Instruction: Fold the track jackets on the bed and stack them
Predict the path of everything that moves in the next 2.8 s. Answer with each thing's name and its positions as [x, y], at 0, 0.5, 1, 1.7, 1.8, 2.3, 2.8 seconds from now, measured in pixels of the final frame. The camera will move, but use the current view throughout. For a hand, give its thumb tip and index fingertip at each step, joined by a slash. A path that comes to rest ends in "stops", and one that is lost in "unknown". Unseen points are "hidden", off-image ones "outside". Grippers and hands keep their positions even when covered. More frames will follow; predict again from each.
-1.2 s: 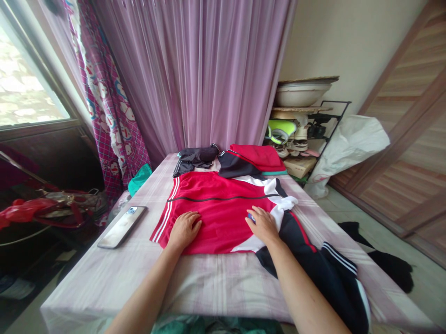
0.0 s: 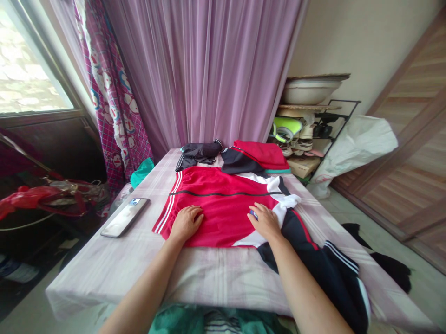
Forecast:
left hand: [203, 215]/[205, 212] [195, 200]/[193, 192] [191, 202]/[187, 194] [176, 206]/[178, 201] stops
right hand: [251, 214]/[249, 207] [250, 214]/[248, 207] [250, 214]/[248, 207] [250, 214]/[248, 207] [250, 214]/[248, 207] [250, 214]/[248, 207] [261, 206]/[258, 201]

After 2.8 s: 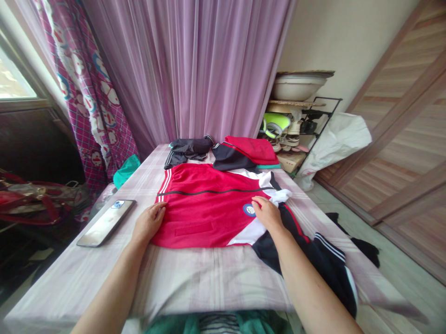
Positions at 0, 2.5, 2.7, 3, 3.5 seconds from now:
right hand: [254, 202]/[250, 198] [301, 233]/[299, 226] [295, 220]/[300, 219] [286, 184]/[286, 185] [236, 156]/[232, 155]

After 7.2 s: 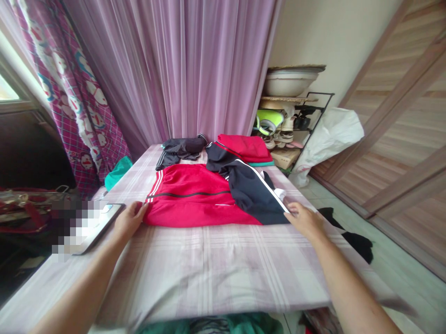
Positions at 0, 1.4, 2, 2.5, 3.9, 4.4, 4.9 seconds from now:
left hand: [148, 204]/[143, 210] [150, 199]/[144, 205] [151, 199]/[144, 200] [184, 209]/[184, 199] [184, 210]/[184, 200] stops
right hand: [286, 211]/[286, 209] [250, 173]/[249, 166] [247, 211]/[245, 199] [239, 207]/[236, 195] [257, 205]/[254, 198] [259, 199]/[254, 195] [248, 159]/[251, 157]

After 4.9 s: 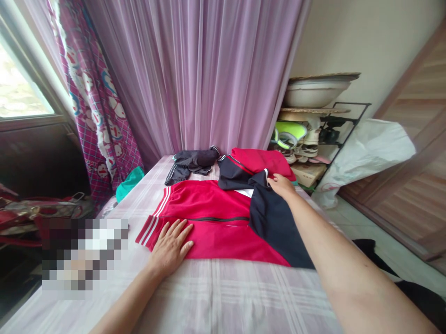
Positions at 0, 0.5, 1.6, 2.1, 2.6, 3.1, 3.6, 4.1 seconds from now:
left hand: [192, 241]/[194, 225] [191, 242]/[194, 225] [163, 225]/[165, 219] [167, 226]/[168, 218] [187, 234]/[187, 223] stops

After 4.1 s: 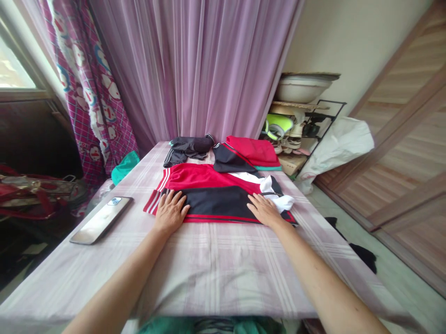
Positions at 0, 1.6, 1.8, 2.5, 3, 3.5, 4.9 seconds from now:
red, navy and white track jacket: [217, 195] [221, 206] [221, 206] [218, 205] [218, 205] [218, 212] [219, 198]
left hand: [188, 206]/[186, 198] [156, 224]/[165, 219] [162, 218]/[165, 214] [192, 209]/[191, 200] [201, 194]/[199, 186] [201, 196]/[199, 187] [183, 172]/[183, 169]
right hand: [249, 205]/[248, 196] [280, 231]/[264, 227] [274, 227]/[261, 221] [234, 205]/[231, 198] [236, 200]/[233, 197] [247, 173]/[252, 172] [254, 129]/[260, 133]

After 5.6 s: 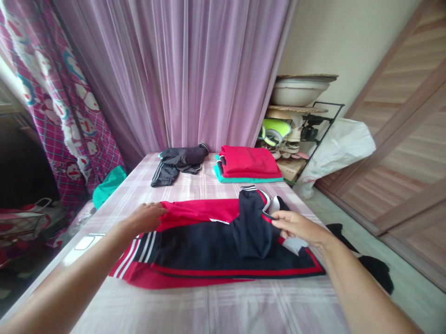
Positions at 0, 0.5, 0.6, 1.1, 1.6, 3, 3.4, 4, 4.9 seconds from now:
red, navy and white track jacket: [216, 239] [226, 244] [227, 243] [226, 241] [221, 241] [222, 240] [223, 240] [222, 241] [217, 240]
left hand: [161, 219]/[171, 214] [245, 226]/[251, 225] [242, 219]/[241, 221] [196, 226]/[193, 226] [162, 220]/[162, 221] [157, 204]/[150, 208] [157, 211]/[148, 210] [163, 203]/[160, 205] [191, 238]/[189, 214]
right hand: [268, 225]/[266, 224] [267, 252]/[250, 244] [270, 258]/[255, 252] [282, 234]/[270, 232] [275, 205]/[262, 206] [264, 211]/[255, 202] [265, 196]/[260, 199] [260, 198]/[261, 199] [217, 242]/[212, 227]

